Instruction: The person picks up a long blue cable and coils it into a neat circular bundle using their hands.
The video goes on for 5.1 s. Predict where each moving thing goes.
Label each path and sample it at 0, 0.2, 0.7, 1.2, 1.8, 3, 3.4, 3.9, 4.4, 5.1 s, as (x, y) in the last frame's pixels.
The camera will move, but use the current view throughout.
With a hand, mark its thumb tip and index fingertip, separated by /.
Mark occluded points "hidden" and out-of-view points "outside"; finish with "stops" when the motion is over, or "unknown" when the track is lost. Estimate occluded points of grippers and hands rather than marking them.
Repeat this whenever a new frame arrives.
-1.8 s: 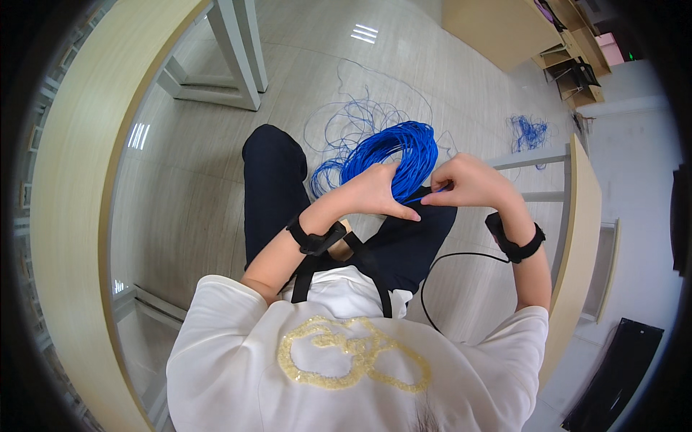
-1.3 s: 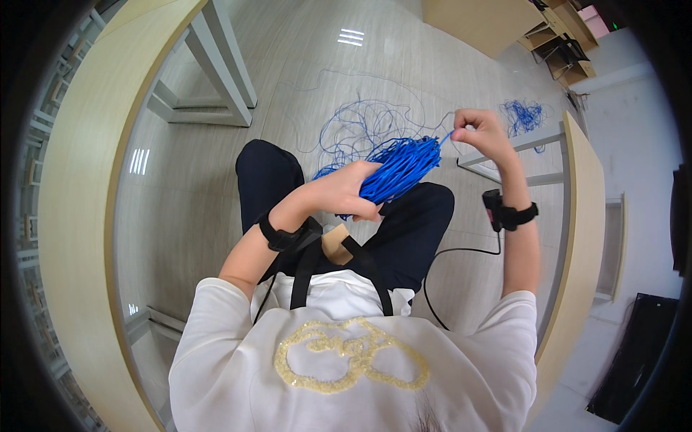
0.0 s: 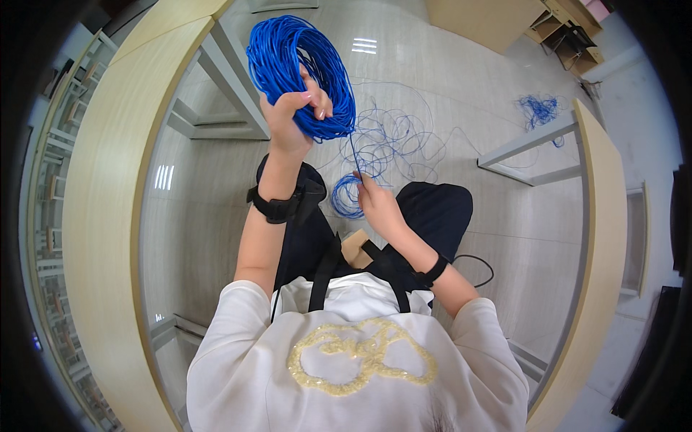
coiled blue cable: (302, 78) (300, 80) (367, 121) (388, 165) (373, 173) (359, 192) (378, 203) (364, 146) (310, 91) (350, 146)
left hand: (310, 95)/(313, 70) (330, 99)/(321, 83) (404, 166)/(371, 140) (394, 209)/(396, 185) (364, 212)/(361, 199) (345, 235)/(353, 215) (335, 245)/(358, 229) (328, 187)/(360, 155) (322, 107)/(321, 83) (370, 200)/(352, 162)
right hand: (361, 186)/(358, 175) (366, 210)/(360, 206) (391, 191)/(401, 186) (418, 207)/(433, 196) (419, 194)/(420, 187) (424, 205)/(422, 201) (438, 167)/(437, 169) (418, 139)/(406, 139) (364, 188)/(363, 188) (403, 206)/(408, 208)

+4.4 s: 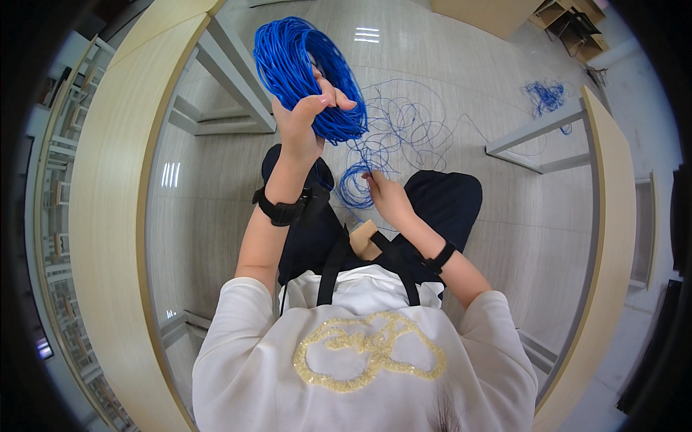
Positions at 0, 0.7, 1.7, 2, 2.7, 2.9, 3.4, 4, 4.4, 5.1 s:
coiled blue cable: (309, 81) (354, 136) (352, 142) (322, 96) (301, 86) (296, 91) (358, 148) (371, 177) (348, 130) (304, 104)
left hand: (321, 97)/(319, 73) (377, 191)/(357, 152) (329, 219)/(346, 177) (317, 153)/(329, 106) (349, 108)/(332, 93) (349, 125)/(324, 111) (375, 204)/(361, 167) (345, 236)/(359, 215) (333, 189)/(349, 147) (335, 127)/(324, 108)
right hand: (371, 179)/(370, 178) (411, 197)/(416, 199) (415, 116)/(403, 122) (374, 128)/(360, 131) (360, 191)/(352, 188) (375, 193)/(370, 193) (404, 168)/(415, 156) (424, 130)/(426, 128) (391, 148)/(383, 154) (357, 207)/(353, 204)

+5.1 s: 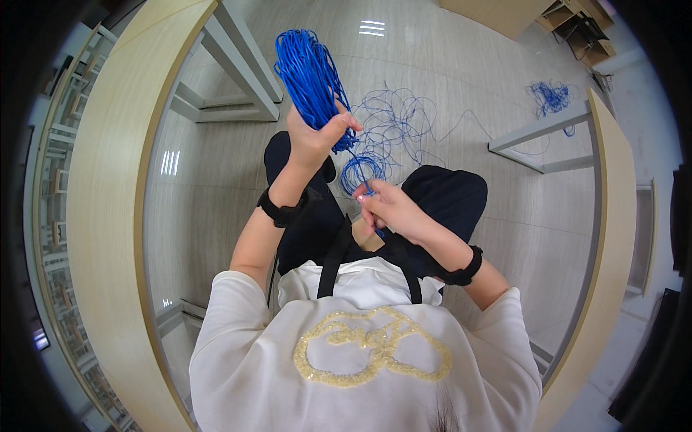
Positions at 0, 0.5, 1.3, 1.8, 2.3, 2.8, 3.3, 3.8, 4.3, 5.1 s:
coiled blue cable: (314, 89) (353, 115) (385, 171) (363, 132) (319, 96) (307, 97) (258, 81) (327, 87) (380, 138) (375, 151)
left hand: (345, 113)/(334, 93) (377, 155)/(361, 135) (363, 219)/(373, 200) (345, 173)/(362, 142) (324, 118)/(326, 92) (323, 109)/(316, 91) (279, 88)/(270, 76) (360, 124)/(348, 110) (386, 193)/(385, 167) (343, 200)/(369, 167)
right hand: (363, 195)/(359, 193) (405, 190)/(406, 182) (437, 142)/(446, 135) (410, 131)/(398, 139) (372, 175)/(371, 161) (358, 186)/(356, 180) (372, 190)/(369, 184) (377, 169)/(371, 159) (405, 155)/(422, 127) (423, 107)/(417, 110)

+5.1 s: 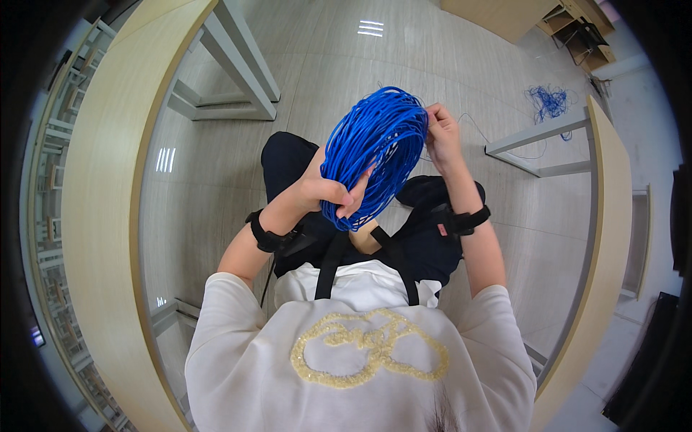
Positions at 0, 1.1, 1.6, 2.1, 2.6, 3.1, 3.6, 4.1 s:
coiled blue cable: (375, 156) (290, 83) (294, 83) (342, 94) (354, 107) (372, 125) (364, 124) (379, 143)
left hand: (343, 205)/(370, 172) (292, 102)/(288, 74) (326, 107)/(315, 87) (378, 135)/(366, 119) (381, 137)/(372, 128) (393, 154)/(381, 140) (389, 135)/(381, 128) (389, 178)/(391, 160)
right hand: (424, 112)/(418, 114) (344, 171)/(339, 168) (364, 178)/(354, 170) (380, 189)/(383, 182) (395, 179)/(398, 178) (408, 160)/(410, 155) (398, 168)/(402, 166) (410, 152)/(411, 133)

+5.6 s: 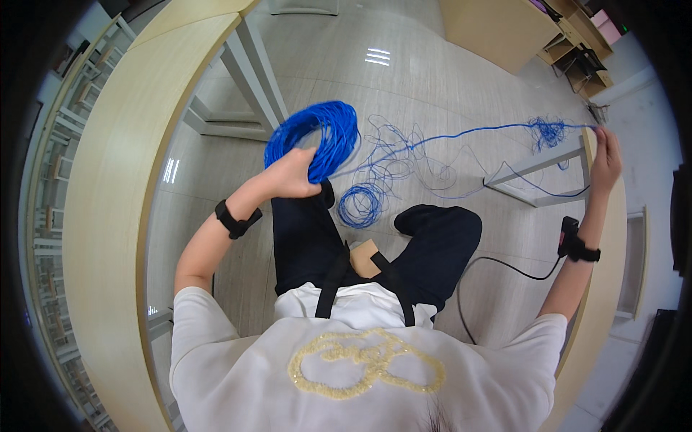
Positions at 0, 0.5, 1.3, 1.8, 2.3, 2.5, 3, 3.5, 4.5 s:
coiled blue cable: (313, 141) (355, 204) (320, 104) (326, 114) (383, 180) (388, 193) (378, 202) (365, 190) (292, 135)
left hand: (317, 182)/(316, 161) (313, 259)/(332, 235) (352, 144)/(341, 115) (360, 156)/(350, 145) (385, 210)/(381, 196) (376, 234)/(383, 216) (355, 240)/(368, 227) (336, 242)/(351, 220) (255, 208)/(278, 157)
right hand: (600, 131)/(596, 127) (530, 109)/(525, 108) (364, 195)/(359, 181) (355, 234)/(346, 232) (383, 217)/(398, 206) (408, 211)/(424, 196) (432, 167)/(438, 172) (426, 153)/(428, 162) (396, 161)/(390, 175)

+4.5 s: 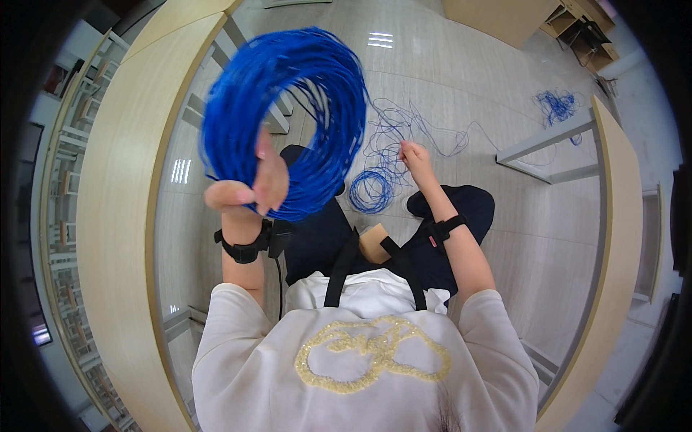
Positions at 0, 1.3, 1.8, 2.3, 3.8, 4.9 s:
coiled blue cable: (285, 122) (339, 118) (357, 139) (377, 178) (295, 127) (143, 119)
left hand: (241, 199)/(262, 145) (377, 154)/(358, 141) (387, 192)/(362, 163) (378, 227)/(375, 201) (214, 153)/(258, 111) (82, 174)/(97, 131)
right hand: (401, 141)/(397, 156) (371, 214)/(376, 222) (398, 233)/(391, 231) (407, 232)/(410, 223) (394, 151)/(395, 150) (455, 148)/(458, 144)

